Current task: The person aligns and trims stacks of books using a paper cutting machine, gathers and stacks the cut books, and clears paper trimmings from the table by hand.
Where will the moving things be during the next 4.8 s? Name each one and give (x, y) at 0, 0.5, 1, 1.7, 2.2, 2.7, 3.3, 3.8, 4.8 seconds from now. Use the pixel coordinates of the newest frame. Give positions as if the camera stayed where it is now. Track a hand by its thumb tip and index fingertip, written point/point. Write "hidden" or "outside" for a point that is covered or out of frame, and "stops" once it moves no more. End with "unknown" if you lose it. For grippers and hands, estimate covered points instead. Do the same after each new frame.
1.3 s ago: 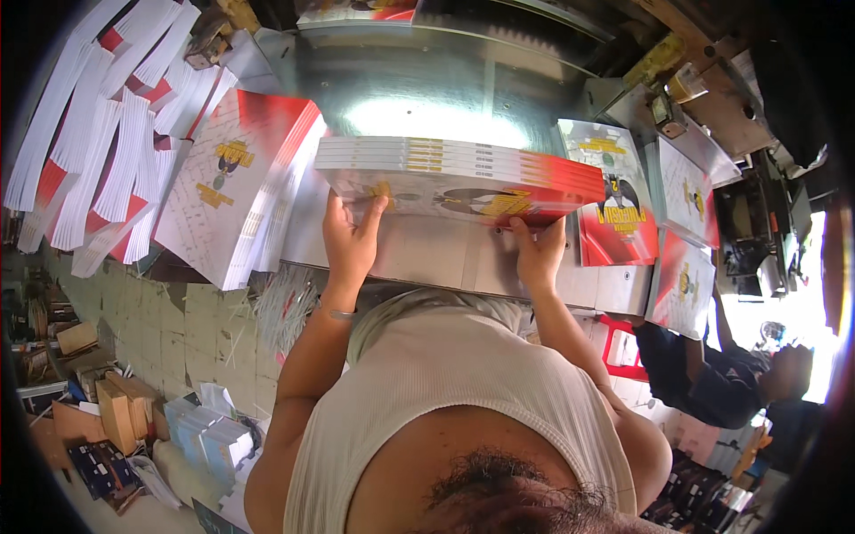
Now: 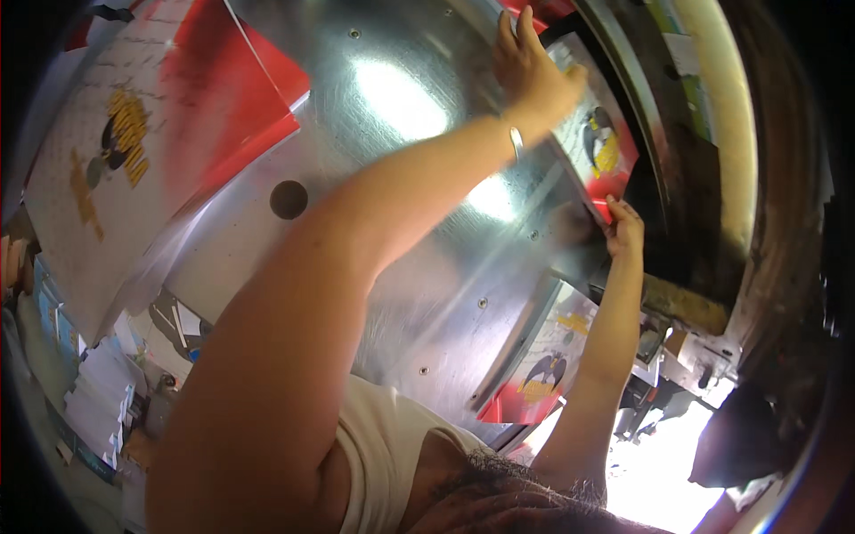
stack of red-and-white books: (592, 133) (581, 88) (588, 102) (607, 105) (612, 122) (599, 106) (590, 111) (588, 106) (586, 120)
stack of red-and-white books: (518, 11) (518, 11) (518, 11) outside outside hidden hidden outside outside
left hand: (577, 74)/(522, 17) (589, 70)/(532, 65) (581, 46)/(589, 62) outside outside unknown
right hand: (610, 196)/(612, 198) (611, 146)/(608, 145) (629, 161)/(608, 159) (650, 152)/(638, 129) (647, 157)/(638, 126) (644, 137)/(616, 122) (638, 135)/(614, 122) (629, 129)/(609, 111) (340, 437)/(345, 420)

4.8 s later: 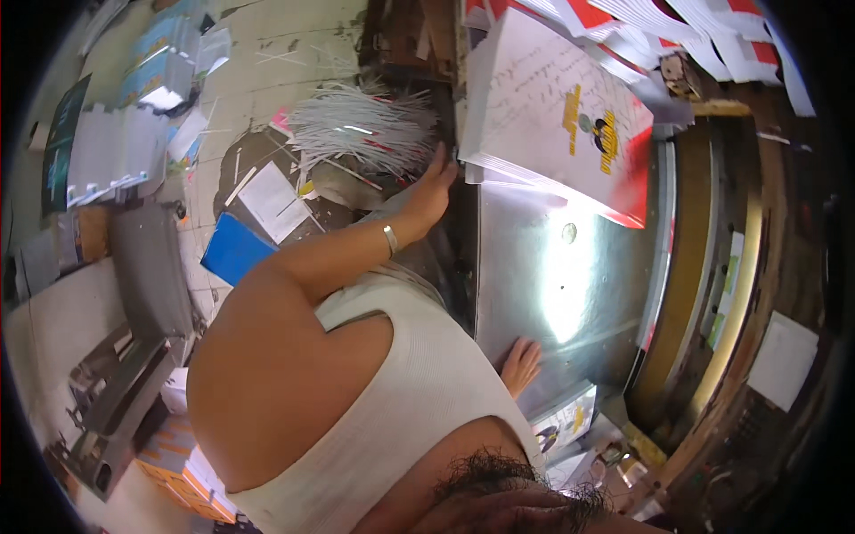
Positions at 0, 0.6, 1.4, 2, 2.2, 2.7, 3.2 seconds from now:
left hand: (460, 177)/(455, 162) (502, 171)/(514, 167) (498, 163)/(509, 164) (505, 172)/(517, 172) (504, 178)/(515, 175) (506, 170)/(511, 166) (493, 153)/(505, 159)
right hand: (492, 358)/(533, 341) (496, 412)/(542, 391) (517, 415)/(541, 400) (514, 411)/(547, 395) (526, 412)/(544, 399) (521, 409)/(537, 396) (541, 398)/(572, 386)

